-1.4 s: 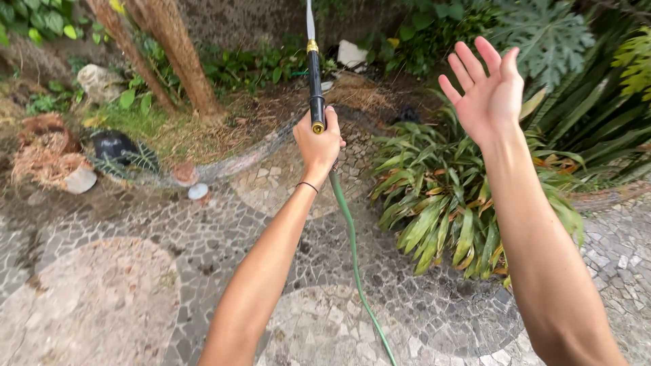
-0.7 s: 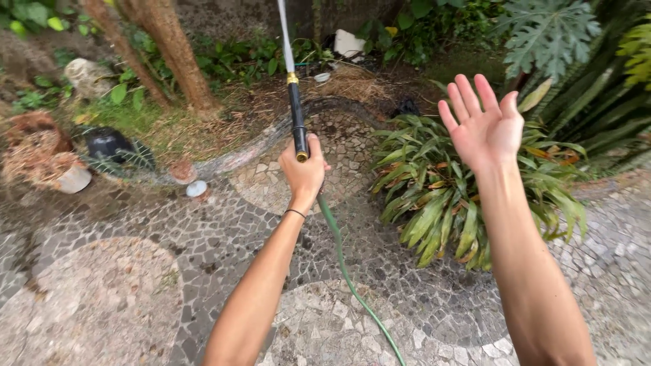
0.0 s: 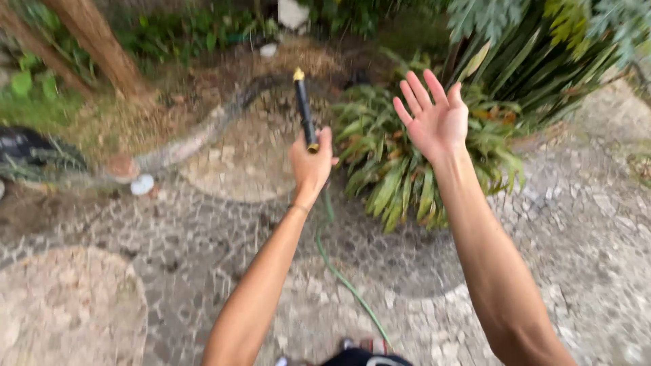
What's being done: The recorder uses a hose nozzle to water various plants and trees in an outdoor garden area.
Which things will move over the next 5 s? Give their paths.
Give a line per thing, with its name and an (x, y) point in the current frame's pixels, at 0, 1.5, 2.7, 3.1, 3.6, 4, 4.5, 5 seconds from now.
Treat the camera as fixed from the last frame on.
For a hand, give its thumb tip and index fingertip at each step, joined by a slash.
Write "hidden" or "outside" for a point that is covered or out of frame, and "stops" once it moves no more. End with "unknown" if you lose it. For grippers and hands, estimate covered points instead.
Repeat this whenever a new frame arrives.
black and brass hose nozzle: (305, 112) (421, 150) (269, 88) (197, 80) (152, 101) (174, 83) (233, 62) (171, 60)
green garden hose: (336, 272) (375, 281) (288, 182) (268, 147) (220, 147) (227, 138) (260, 133) (230, 129)
left hand: (326, 128)/(324, 136) (389, 145)/(389, 148) (219, 106)/(233, 108) (128, 125)/(140, 123) (65, 147)/(78, 144) (66, 134)/(78, 132) (114, 97)/(126, 95) (84, 95)/(88, 93)
right hand: (461, 82)/(425, 69) (442, 164)/(416, 178) (289, 87)/(278, 110) (216, 67)/(214, 98) (171, 87)/(172, 117) (190, 75)/(191, 105) (247, 61)/(240, 88) (193, 54)/(191, 85)

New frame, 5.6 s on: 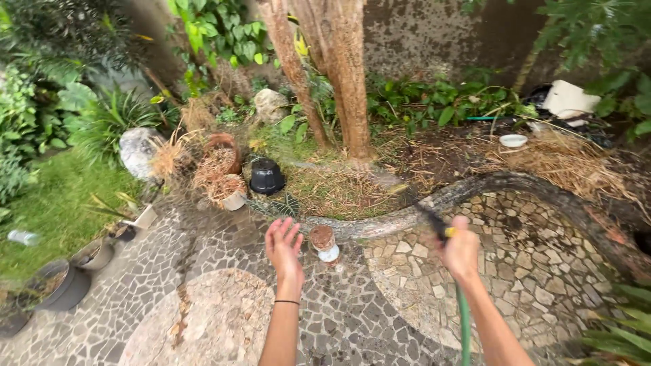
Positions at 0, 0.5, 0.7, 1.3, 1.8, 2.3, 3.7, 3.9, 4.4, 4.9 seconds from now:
black and brass hose nozzle: (429, 217) (555, 275) (621, 278) outside outside outside outside outside outside (634, 333)
green garden hose: (465, 325) outside outside outside outside outside outside outside outside outside
left hand: (274, 228)/(280, 219) (345, 221)/(351, 215) (371, 216)/(377, 211) (463, 184)/(473, 181) (509, 186)/(523, 189) (564, 223)/(580, 229) outside outside (648, 214)/outside (439, 261)/(452, 253)
right hand: (462, 214)/(438, 245) (591, 277)/(567, 309) outside/(619, 322) outside outside outside outside outside outside outside

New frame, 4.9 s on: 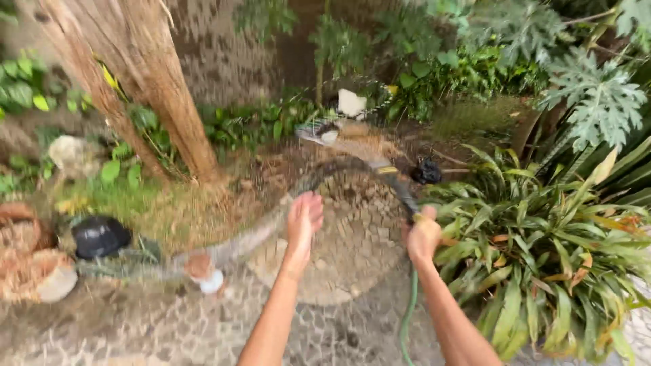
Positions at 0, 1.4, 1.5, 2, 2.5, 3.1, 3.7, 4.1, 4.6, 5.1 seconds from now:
black and brass hose nozzle: (404, 195) outside outside outside outside outside outside outside outside (646, 260)
green garden hose: (408, 315) outside outside outside outside outside outside outside outside outside
left hand: (303, 203)/(310, 197) (534, 304)/(532, 316) (562, 323)/(566, 339) outside outside (556, 344)/(539, 329) (580, 291)/(567, 274) (645, 269)/(626, 249) (615, 250)/(601, 229) (621, 214)/(620, 227)
right hand: (427, 207)/(409, 225) outside outside outside outside outside outside outside outside (639, 280)/(625, 302)

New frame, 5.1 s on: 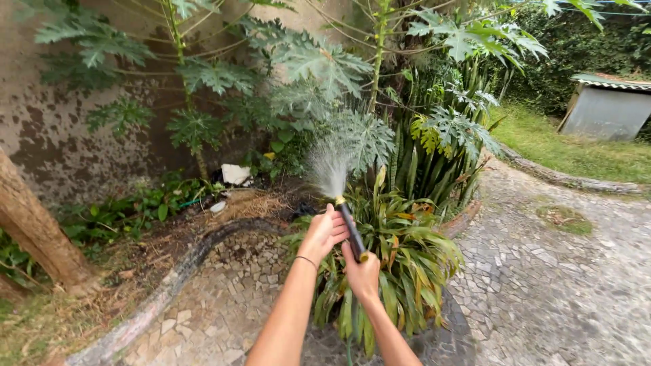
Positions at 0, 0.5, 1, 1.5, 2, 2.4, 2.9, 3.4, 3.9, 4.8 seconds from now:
black and brass hose nozzle: (352, 231) (347, 247) (370, 206) (380, 195) (448, 247) (449, 193) (443, 150) (415, 136) (284, 156) outside
green garden hose: (349, 351) (363, 342) (357, 309) (368, 301) (421, 352) (432, 302) (412, 258) (390, 258) (315, 269) outside
left hand: (330, 205)/(343, 214) (334, 207)/(341, 213) (305, 201)/(312, 212) (257, 197)/(264, 193) (277, 209)/(284, 205) (282, 203)/(290, 198) (286, 145)/(291, 136) (260, 141)/(265, 132) (182, 178)/(181, 164) outside
right hand: (344, 245)/(349, 263) (340, 261)/(344, 274) (359, 221)/(362, 241) (370, 208)/(377, 225) (438, 253)/(444, 266) (440, 209)/(443, 224) (430, 163)/(433, 174) (403, 150)/(404, 171) (279, 175)/(291, 190) outside

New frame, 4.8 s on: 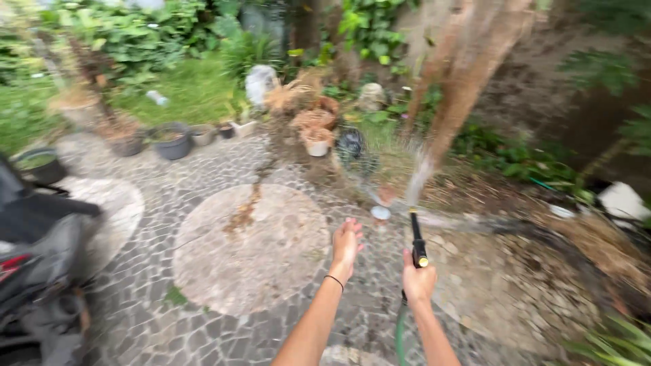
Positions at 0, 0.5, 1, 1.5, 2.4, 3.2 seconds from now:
black and brass hose nozzle: (418, 240) (298, 207) (287, 176) (335, 202) (73, 233) (115, 196)
green garden hose: (400, 333) (310, 313) (256, 256) (241, 296) (220, 207) (173, 169)
left hand: (349, 220)/(355, 220) (268, 213)/(278, 212) (260, 182)/(268, 183) (321, 209)/(333, 211) (183, 208)/(193, 218) (180, 151)/(196, 148)
right hand: (406, 250)/(409, 268) (293, 223)/(299, 231) (277, 183)/(282, 188) (320, 211)/(325, 209) (91, 232)/(114, 230) (109, 199)/(131, 195)

